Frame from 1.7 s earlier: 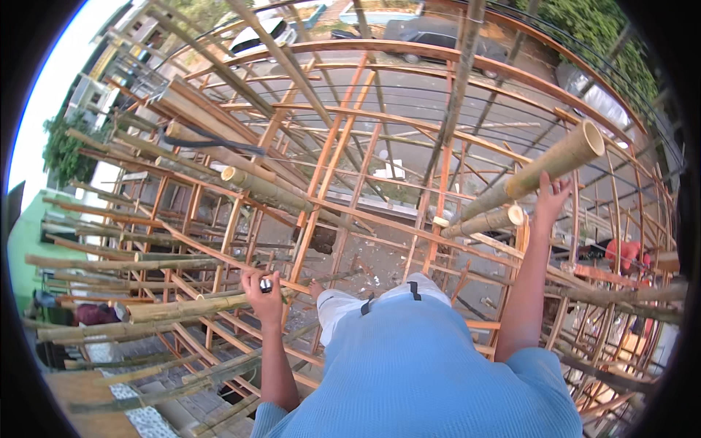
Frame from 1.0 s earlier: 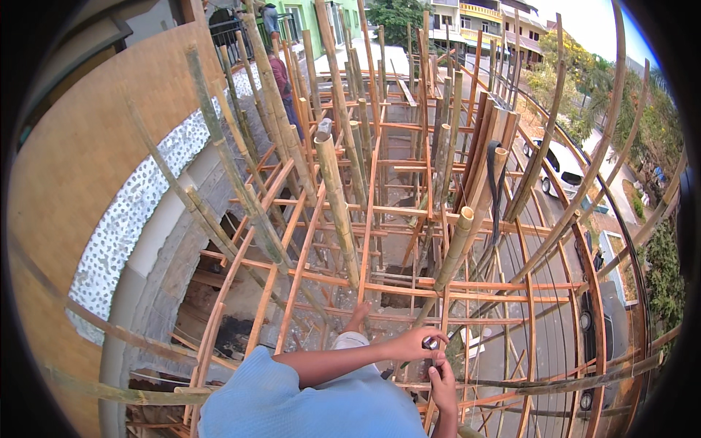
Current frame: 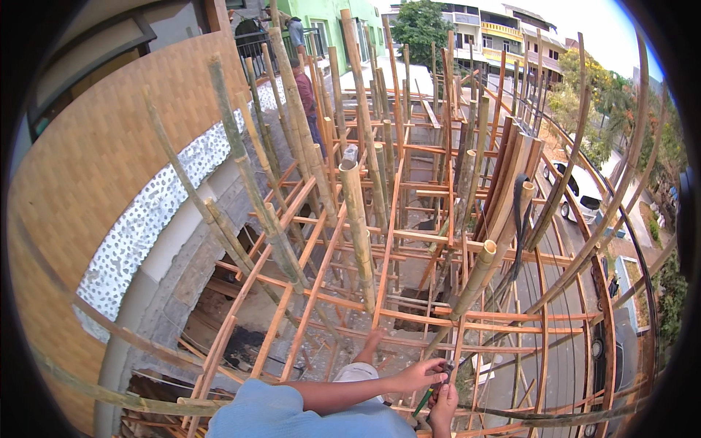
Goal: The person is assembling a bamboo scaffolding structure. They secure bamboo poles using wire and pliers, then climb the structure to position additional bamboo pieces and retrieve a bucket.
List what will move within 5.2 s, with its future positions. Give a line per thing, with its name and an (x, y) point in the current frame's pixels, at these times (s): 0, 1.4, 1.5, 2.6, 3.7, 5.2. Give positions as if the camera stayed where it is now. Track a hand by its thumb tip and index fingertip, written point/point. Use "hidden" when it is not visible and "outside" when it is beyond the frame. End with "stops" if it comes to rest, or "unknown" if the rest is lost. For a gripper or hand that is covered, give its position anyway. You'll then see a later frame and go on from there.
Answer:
small hammer with green handle: (437, 385) (396, 214) (381, 211) hidden hidden hidden
left hand: (444, 377)/(448, 366) (368, 337)/(364, 331) (366, 334)/(362, 327) (375, 324)/(379, 312) unknown
right hand: (446, 383)/(438, 390) (393, 218)/(393, 217) (380, 214)/(382, 213) outside outside outside

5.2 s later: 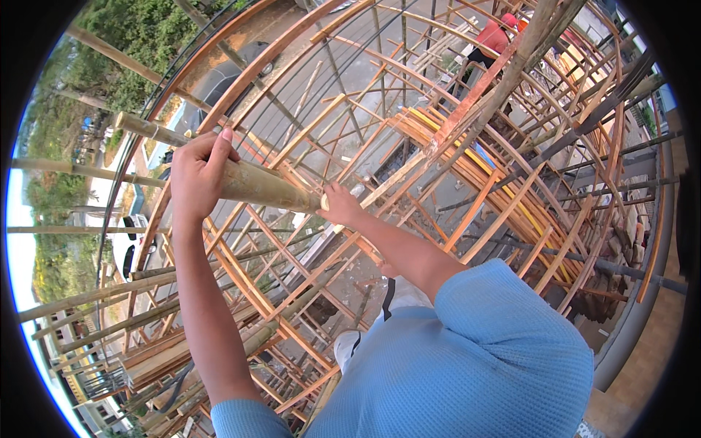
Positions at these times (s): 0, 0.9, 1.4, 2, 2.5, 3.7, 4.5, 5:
left hand: (228, 129)/(230, 155) (214, 131)/(225, 157) (240, 148)/(233, 162) (204, 204)/(214, 187) (204, 196)/(207, 190) (215, 209)/(210, 191) (212, 193)/(212, 186) (215, 194)/(213, 190)
right hand: (320, 209)/(327, 189) (323, 214)/(326, 187) (324, 214)/(328, 190) (320, 211)/(326, 194) (317, 209)/(326, 194) (319, 215)/(325, 194) (369, 179)/(378, 179) (375, 143)/(396, 127)

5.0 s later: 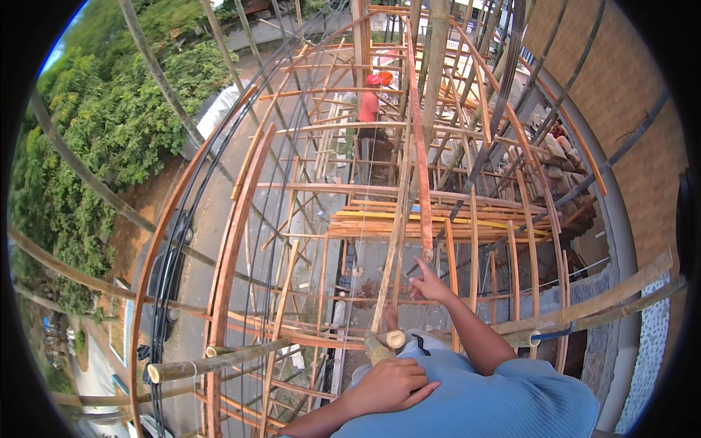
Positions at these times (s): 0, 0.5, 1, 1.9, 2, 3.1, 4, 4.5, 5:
left hand: (435, 385)/(416, 387) (436, 383)/(415, 387) (437, 384)/(419, 384) (430, 390)/(417, 388) (429, 389)/(416, 388) (432, 385)/(420, 385) (439, 384)/(429, 382) (436, 389)/(417, 393) (420, 381)/(405, 397)
right hand: (412, 281)/(414, 260) (436, 227)/(417, 203) (401, 335)/(397, 327) (444, 331)/(442, 327) (443, 330)/(442, 327) (455, 330)/(454, 328) (629, 272)/(633, 276) (630, 280)/(630, 280) (626, 287)/(627, 283)

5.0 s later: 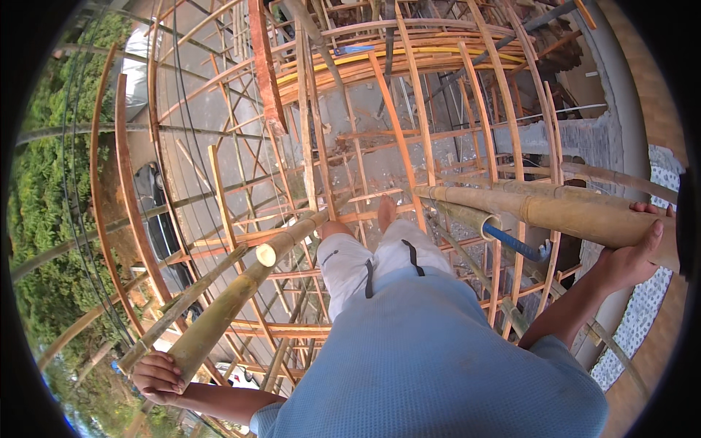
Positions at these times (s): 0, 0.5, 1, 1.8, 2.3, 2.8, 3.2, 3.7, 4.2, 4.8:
left hand: (146, 394)/(175, 391) (148, 386)/(165, 377) (154, 394)/(170, 384) (131, 317)/(150, 305) (181, 170)/(195, 171) (216, 122)/(225, 125) (223, 109)/(227, 114) (233, 75)/(230, 82) (211, 103)/(203, 117) outside

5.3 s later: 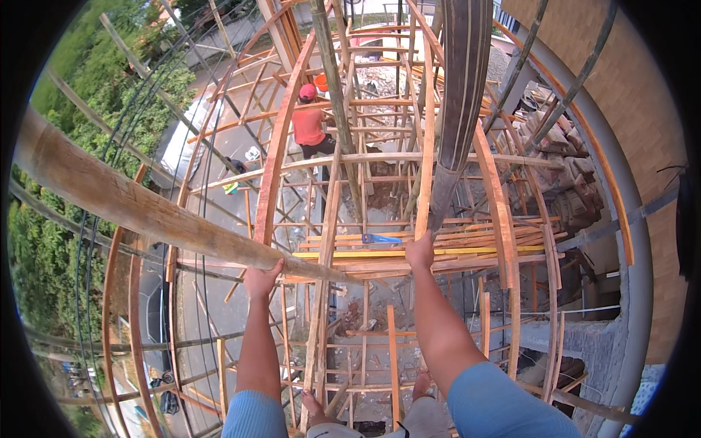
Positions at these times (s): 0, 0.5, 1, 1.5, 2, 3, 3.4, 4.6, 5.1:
left hand: (283, 261)/(264, 256) (282, 266)/(260, 258) (285, 268)/(265, 256) (301, 185)/(294, 176) (282, 162)/(280, 162) (279, 164)/(273, 167) (279, 164)/(272, 165) (276, 170)/(270, 171) (277, 128)/(263, 123)
right hand: (410, 240)/(426, 232) (412, 245)/(429, 233) (413, 244)/(429, 232) (417, 227)/(438, 226) (420, 234)/(436, 230) (421, 239)/(434, 237) (420, 240)/(435, 244) (422, 111)/(434, 115) (424, 110)/(438, 114)

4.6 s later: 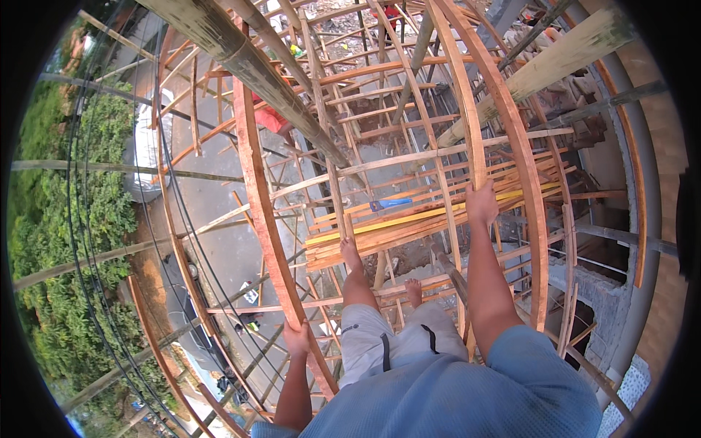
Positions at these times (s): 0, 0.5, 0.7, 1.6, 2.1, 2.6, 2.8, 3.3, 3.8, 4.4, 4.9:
left hand: (306, 321)/(296, 316) (283, 287)/(256, 276) (262, 195)/(238, 186) (255, 15)/(240, 21) (240, 49)/(231, 61) (245, 43)/(235, 56) (245, 43)/(234, 56) (245, 46)/(233, 60) (246, 53)/(229, 69) (247, 56)/(226, 68) outside
right hand: (472, 186)/(487, 188) (472, 176)/(488, 176) (471, 171)/(487, 174) (470, 183)/(482, 184) outside/(443, 2) outside outside outside outside/(449, 2) (437, 3)/(450, 4) outside

